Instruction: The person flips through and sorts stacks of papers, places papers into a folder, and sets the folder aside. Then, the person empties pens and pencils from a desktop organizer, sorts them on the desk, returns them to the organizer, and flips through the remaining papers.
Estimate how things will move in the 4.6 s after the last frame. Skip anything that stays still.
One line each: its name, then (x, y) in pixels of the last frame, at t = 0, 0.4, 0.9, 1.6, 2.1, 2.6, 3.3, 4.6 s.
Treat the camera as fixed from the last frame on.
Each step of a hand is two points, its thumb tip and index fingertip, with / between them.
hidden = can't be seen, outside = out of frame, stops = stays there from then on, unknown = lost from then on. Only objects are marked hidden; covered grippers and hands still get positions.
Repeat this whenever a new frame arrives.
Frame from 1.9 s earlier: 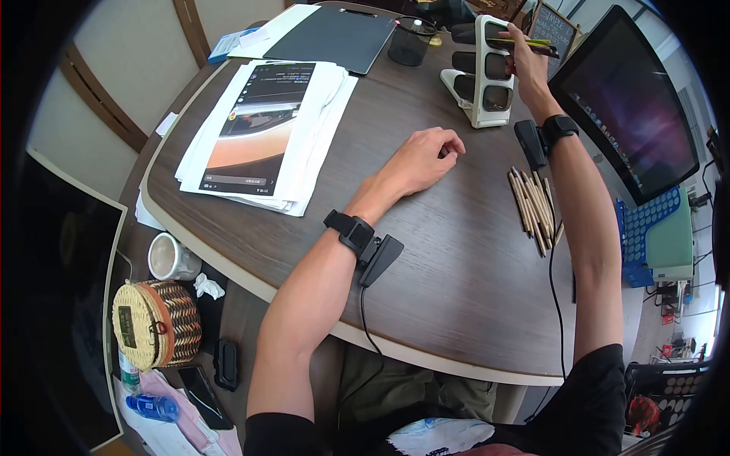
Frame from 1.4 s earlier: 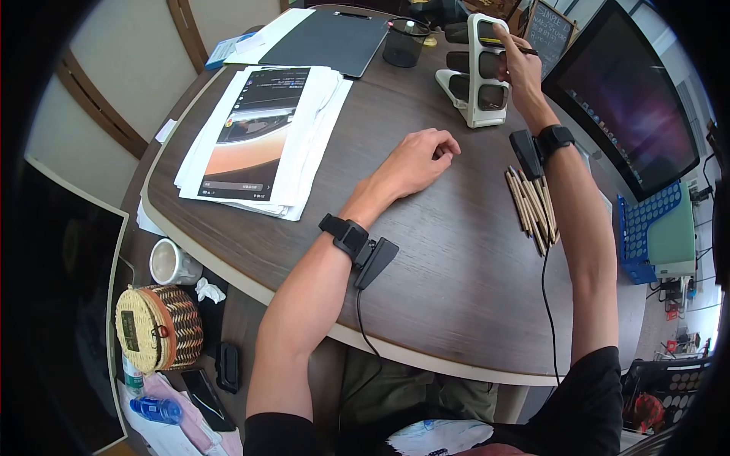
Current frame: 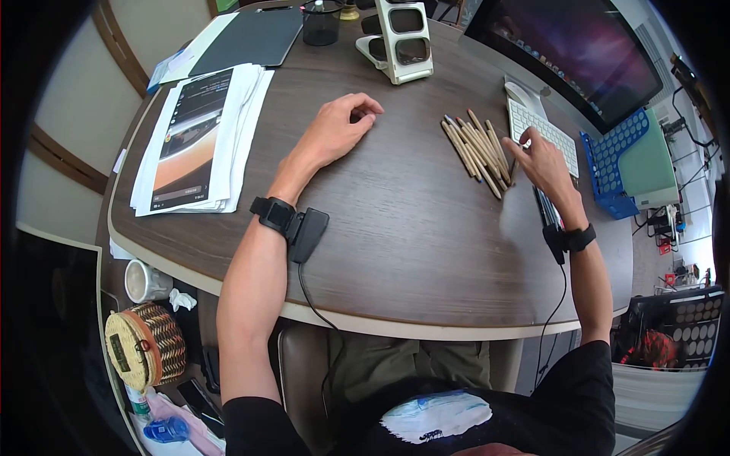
bunch of natural wood pencils: (479, 152) (476, 152) (480, 151) (510, 129) (505, 135) (472, 78) (415, 24) hidden
right hand: (505, 140)/(524, 144) (463, 146)/(489, 124) (470, 163)/(471, 119) (491, 122)/(501, 100) (481, 136)/(487, 123) (464, 95)/(469, 87) (425, 38)/(437, 30) (547, 221)/(562, 188)

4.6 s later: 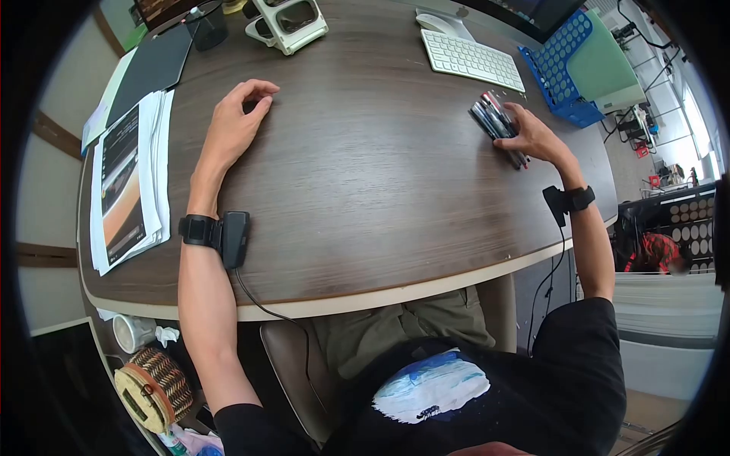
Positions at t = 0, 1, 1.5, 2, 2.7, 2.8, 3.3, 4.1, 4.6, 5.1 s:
bunch of red, blue and black pens: (500, 129) (479, 84) (434, 88) (369, 24) (320, 21) (312, 19) (307, 21) stops
right hand: (497, 143)/(506, 105) (466, 73)/(465, 76) (431, 80)/(416, 77) (355, 35)/(370, 46) (330, 41)/(342, 29) (332, 31)/(337, 18) (326, 19)/outside (311, 36)/(337, 17) (305, 27)/(311, 33) (393, 221)/(336, 183)

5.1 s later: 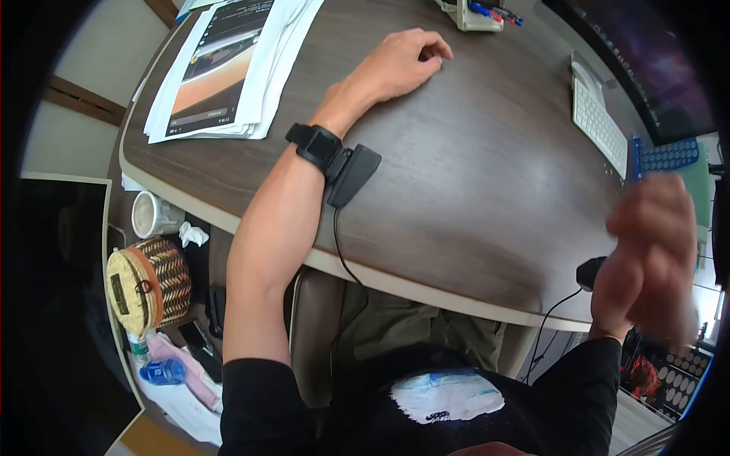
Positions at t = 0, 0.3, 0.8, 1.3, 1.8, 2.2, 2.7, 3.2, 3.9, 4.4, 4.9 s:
left hand: (441, 61)/(444, 56) (443, 61)/(443, 50) (440, 61)/(442, 56) (440, 65)/(442, 57) (451, 69)/(447, 65) (451, 70)/(443, 68) (456, 69)/(440, 71) (446, 66)/(445, 61) stops
right hand: (621, 273)/(638, 237) (612, 368)/(629, 323) (594, 155)/(591, 144) (569, 149)/(566, 144) (567, 149)/(584, 170) (567, 146)/(583, 168) unknown

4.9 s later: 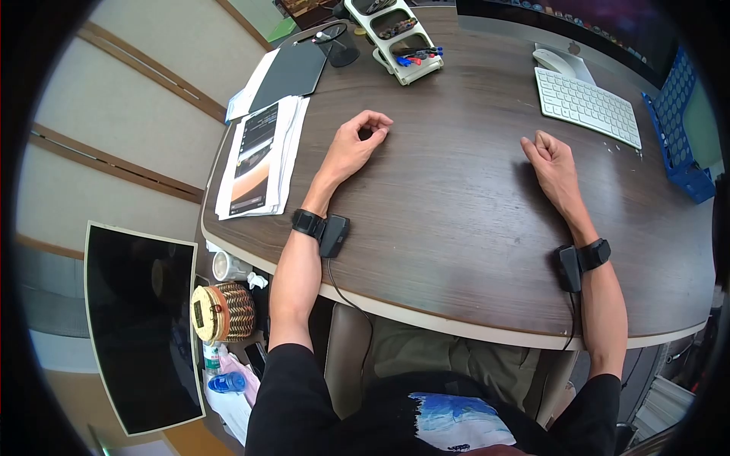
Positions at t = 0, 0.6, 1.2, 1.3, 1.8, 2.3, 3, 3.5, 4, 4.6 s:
bunch of yellow, green and dark pencils: hidden hidden (381, 3) (381, 3) (381, 3) outside (446, 183) (456, 198) (457, 199) (467, 204)
left hand: (387, 131)/(389, 124) (382, 122)/(378, 105) (369, 98)/(364, 87) (368, 77)/(361, 65) (398, 7)/outside outside (495, 184)/(470, 193) (505, 202)/(484, 204) (489, 205)/(480, 183) (478, 211)/(473, 175)
right hand: (523, 140)/(550, 159) (537, 126)/(543, 157) (529, 134)/(531, 138) (527, 135)/(530, 138) (528, 137)/(531, 138) (529, 137)/(531, 140) (521, 148)/(519, 145) (509, 174)/(501, 169) (516, 160)/(506, 158) (525, 144)/(519, 146)

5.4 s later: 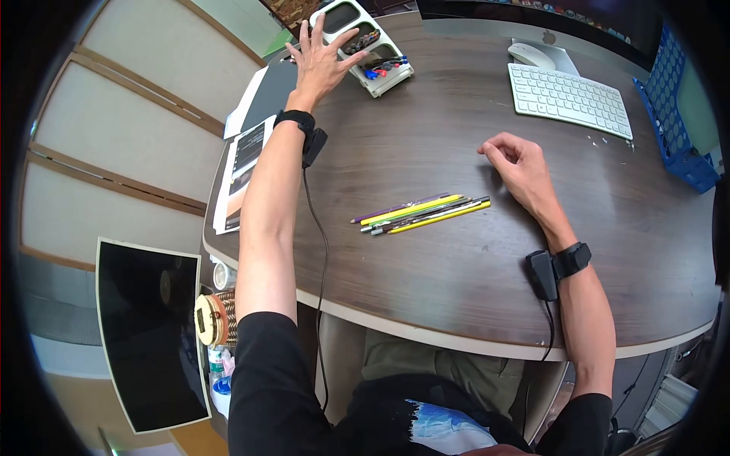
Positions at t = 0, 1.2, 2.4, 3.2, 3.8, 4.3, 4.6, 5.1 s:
bunch of natural wood pencils: (362, 41) (369, 35) (372, 39) (376, 39) (375, 38) (369, 19) (359, 15) (431, 163)
left hand: (367, 58)/(358, 30) (377, 43)/(373, 33) (384, 47)/(375, 34) (385, 42)/(382, 33) (387, 41)/(384, 33) (382, 19)/(374, 8) (370, 9)/(364, 6) (436, 175)/(431, 154)

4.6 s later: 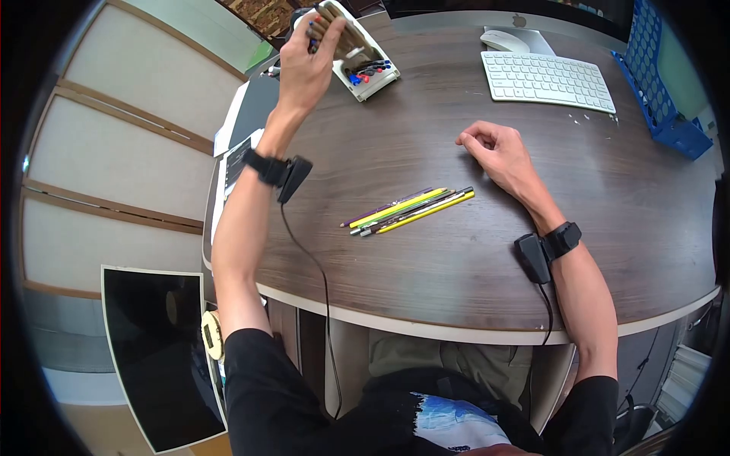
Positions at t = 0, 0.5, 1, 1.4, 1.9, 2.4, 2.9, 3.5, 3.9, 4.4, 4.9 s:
bunch of natural wood pencils: (333, 32) (417, 165) (405, 179) (405, 179) (405, 179) (415, 179) (419, 184) (410, 189) stops
bunch of red, blue and black pens: (368, 72) (368, 72) (368, 72) (368, 72) (368, 72) (368, 72) (368, 72) (368, 72) (386, 75) (357, 46) (414, 139)
left hand: (343, 26)/(337, 23) (423, 177)/(417, 157) (354, 59)/(350, 45) (357, 57)/(352, 51) (388, 142)/(389, 134) (433, 180)/(410, 139) (429, 222)/(417, 161) (386, 95)/(383, 60) (393, 77)/(399, 61) (393, 51)/(384, 48) (433, 158)/(409, 138)
right hand: (464, 138)/(464, 143) (467, 145)/(466, 146) (471, 145)/(469, 149) stops

